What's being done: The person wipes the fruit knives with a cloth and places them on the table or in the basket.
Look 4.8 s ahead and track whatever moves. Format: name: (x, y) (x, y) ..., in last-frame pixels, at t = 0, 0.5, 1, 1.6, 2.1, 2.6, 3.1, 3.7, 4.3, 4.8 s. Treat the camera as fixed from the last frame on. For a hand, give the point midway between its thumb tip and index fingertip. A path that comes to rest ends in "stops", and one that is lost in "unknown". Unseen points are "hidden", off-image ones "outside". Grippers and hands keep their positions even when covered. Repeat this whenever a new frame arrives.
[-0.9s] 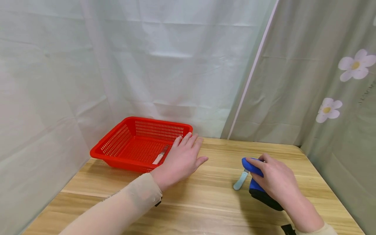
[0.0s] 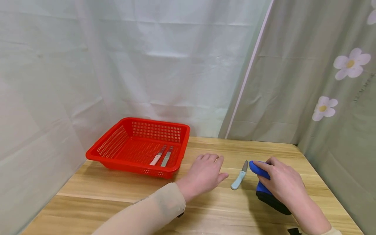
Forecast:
blue and black handled scrubbing pad: (268, 189) (271, 191) (273, 192) (275, 194) (276, 195) (276, 195) (273, 192) (259, 184) (246, 181) (235, 178)
fruit knife with light blue handle: (241, 176) (241, 176) (242, 175) (243, 174) (243, 173) (244, 176) (234, 168) (212, 162) (198, 161) (195, 162)
left hand: (218, 167) (226, 176) (232, 181) (234, 182) (234, 181) (230, 181) (220, 174) (201, 169) (187, 168) (183, 169)
right hand: (250, 171) (254, 173) (256, 175) (258, 176) (259, 177) (259, 176) (255, 174) (241, 168) (229, 164) (219, 162)

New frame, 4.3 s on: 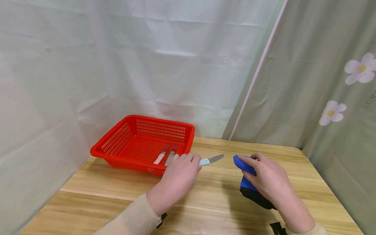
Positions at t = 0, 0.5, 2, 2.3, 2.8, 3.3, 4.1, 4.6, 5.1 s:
blue and black handled scrubbing pad: (252, 183) (241, 181) (225, 182) (226, 181) (230, 178) (234, 177) (236, 175) (225, 182) (225, 182)
right hand: (234, 166) (224, 164) (206, 169) (207, 168) (212, 165) (217, 162) (219, 160) (206, 168) (206, 169)

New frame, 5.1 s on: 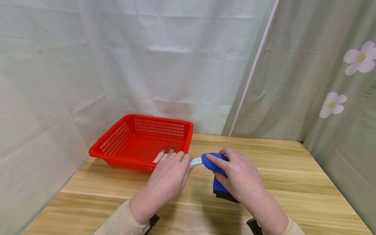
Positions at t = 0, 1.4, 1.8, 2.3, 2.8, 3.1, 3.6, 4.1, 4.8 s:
blue and black handled scrubbing pad: (223, 179) (235, 172) (237, 172) (236, 171) (234, 172) (233, 173) (233, 174) (231, 174) (224, 180)
right hand: (204, 166) (218, 157) (220, 156) (219, 156) (217, 156) (216, 157) (215, 158) (213, 159) (205, 167)

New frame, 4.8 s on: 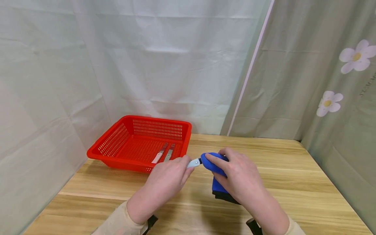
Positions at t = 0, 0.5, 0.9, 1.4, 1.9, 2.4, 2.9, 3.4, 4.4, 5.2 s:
blue and black handled scrubbing pad: (222, 180) (222, 180) (225, 178) (229, 175) (232, 174) (231, 172) (221, 179) (222, 179) (230, 175) (234, 173)
fruit knife with light blue handle: (195, 163) (195, 163) (196, 161) (194, 160) (193, 159) (193, 159) (195, 163) (195, 163) (194, 160) (191, 156)
right hand: (203, 167) (202, 167) (206, 164) (211, 161) (214, 159) (213, 157) (202, 167) (202, 167) (212, 160) (216, 157)

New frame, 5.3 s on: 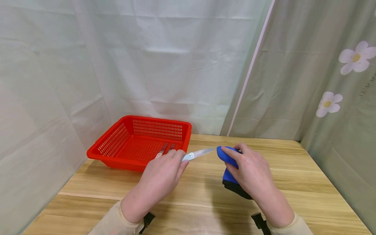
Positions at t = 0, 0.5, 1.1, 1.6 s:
fruit knife with light blue handle: (190, 156) (186, 154) (174, 145) (162, 138)
left hand: (179, 164) (173, 161) (160, 154) (150, 148)

